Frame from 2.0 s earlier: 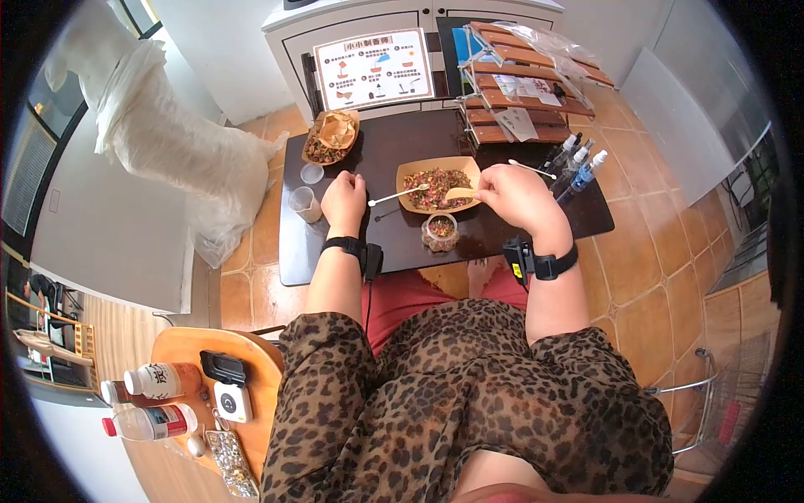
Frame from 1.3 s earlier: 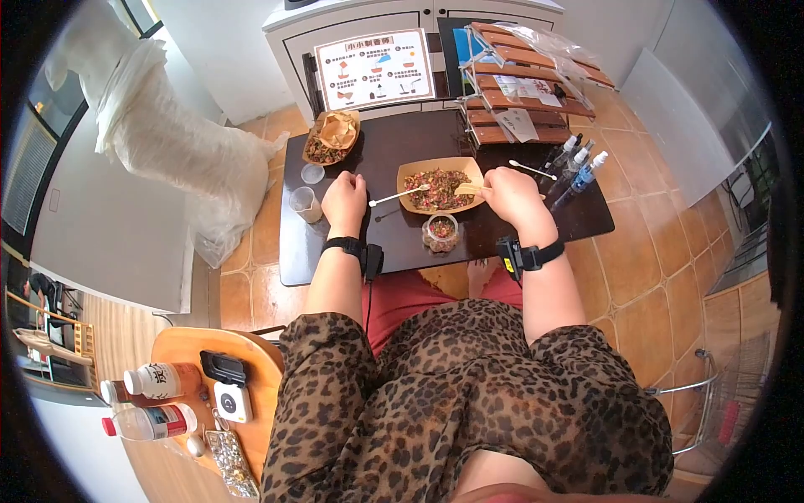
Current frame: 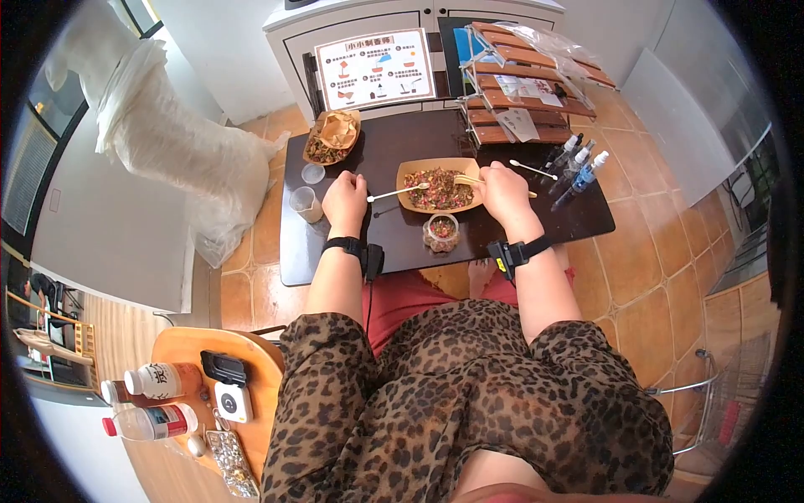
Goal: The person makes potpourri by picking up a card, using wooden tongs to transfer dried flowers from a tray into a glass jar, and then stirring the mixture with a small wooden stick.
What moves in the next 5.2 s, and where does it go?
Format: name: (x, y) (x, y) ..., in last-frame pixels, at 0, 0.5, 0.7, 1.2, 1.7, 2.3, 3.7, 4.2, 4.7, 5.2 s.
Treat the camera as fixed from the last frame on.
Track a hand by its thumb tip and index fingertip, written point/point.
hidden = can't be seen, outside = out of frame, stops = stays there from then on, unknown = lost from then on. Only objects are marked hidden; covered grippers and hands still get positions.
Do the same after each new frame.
wooden tongs: (475, 182) (470, 179) (463, 197) (470, 189) (469, 181) (469, 174) (465, 213) (478, 190) (475, 192) (475, 182)
right hand: (478, 186)/(485, 184) (477, 182)/(483, 178) (474, 200)/(477, 194) (476, 194)/(483, 191) (473, 187)/(480, 186) (469, 179)/(476, 174) (473, 212)/(479, 208) (484, 195)/(491, 191) (479, 195)/(485, 191) (481, 187)/(487, 184)

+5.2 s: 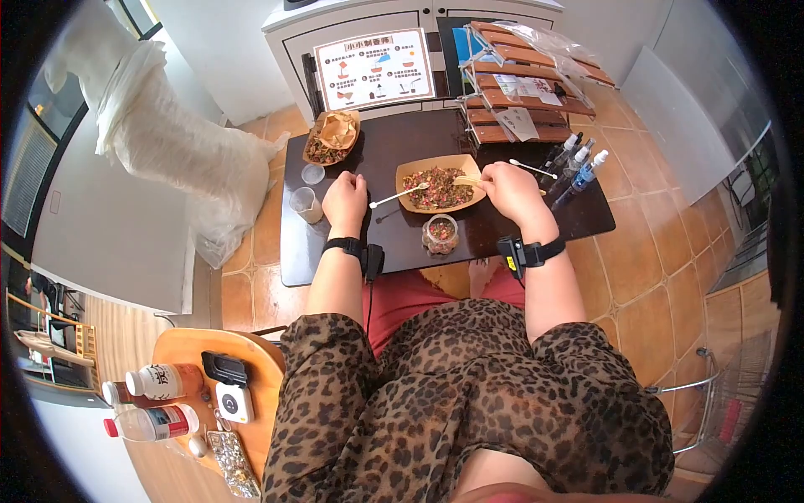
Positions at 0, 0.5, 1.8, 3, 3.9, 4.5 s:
wooden tongs: (475, 181) (467, 207) (467, 185) (464, 198) (468, 182) (472, 172)
right hand: (481, 186)/(487, 183) (475, 208)/(480, 204) (471, 188)/(476, 186) (473, 202)/(478, 198) (470, 186)/(476, 183) (481, 178)/(486, 177)

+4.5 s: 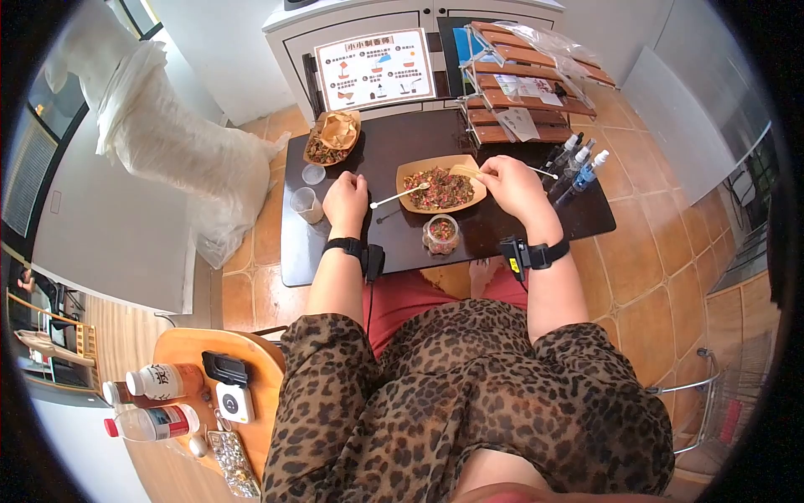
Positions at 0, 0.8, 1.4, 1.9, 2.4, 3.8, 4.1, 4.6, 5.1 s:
wooden tongs: (472, 172) (470, 192) (454, 194) (461, 189) (469, 188) (468, 196) (473, 187) (468, 202) (466, 197)
right hand: (481, 178)/(486, 177) (477, 198)/(482, 193) (460, 199)/(466, 195) (466, 192)/(471, 190) (478, 192)/(484, 189) (473, 197)/(480, 197) (479, 188)/(484, 190) (478, 202)/(484, 203) (474, 201)/(482, 199)

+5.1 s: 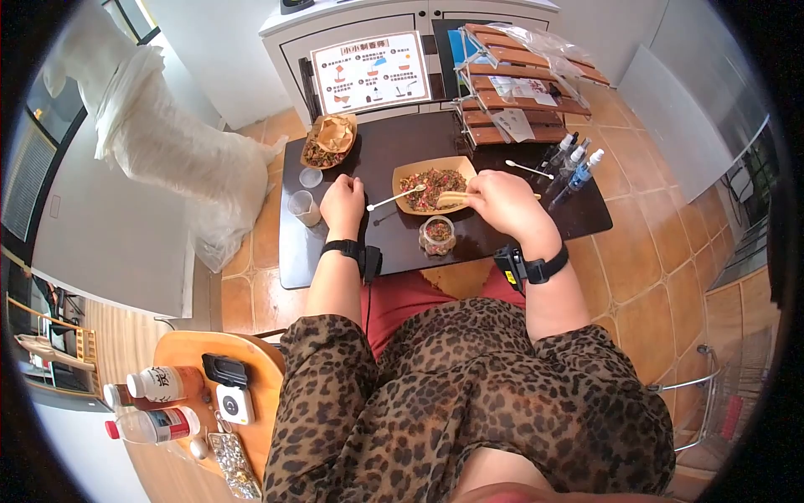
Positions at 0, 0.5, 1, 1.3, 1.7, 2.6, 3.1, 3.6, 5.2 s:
wooden tongs: (461, 197) (474, 188) (466, 193) (466, 193) (472, 183) (460, 192) (467, 179) (475, 179) (461, 212)
right hand: (470, 201)/(477, 199) (478, 192)/(485, 190) (477, 193)/(477, 193) (477, 192)/(477, 193) (479, 184)/(482, 185) (468, 194)/(474, 192) (472, 184)/(480, 182) (475, 180)/(483, 179) (470, 213)/(473, 211)

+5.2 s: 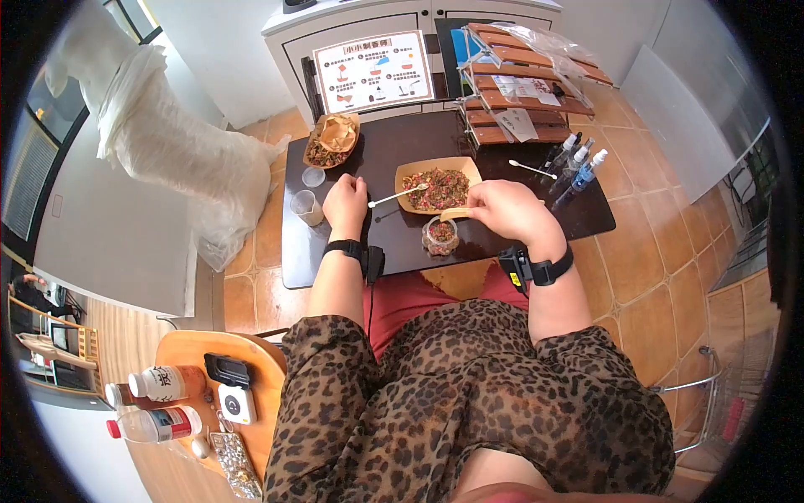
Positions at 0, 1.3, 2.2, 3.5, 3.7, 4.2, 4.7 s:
wooden tongs: (464, 213) (446, 181) (465, 209) (459, 193) (461, 192) (470, 186) (469, 197)
right hand: (473, 214)/(476, 211) (452, 180)/(457, 180) (473, 210)/(479, 206) (465, 197)/(471, 196) (467, 194)/(472, 194) (480, 191)/(485, 187) (477, 200)/(484, 198)

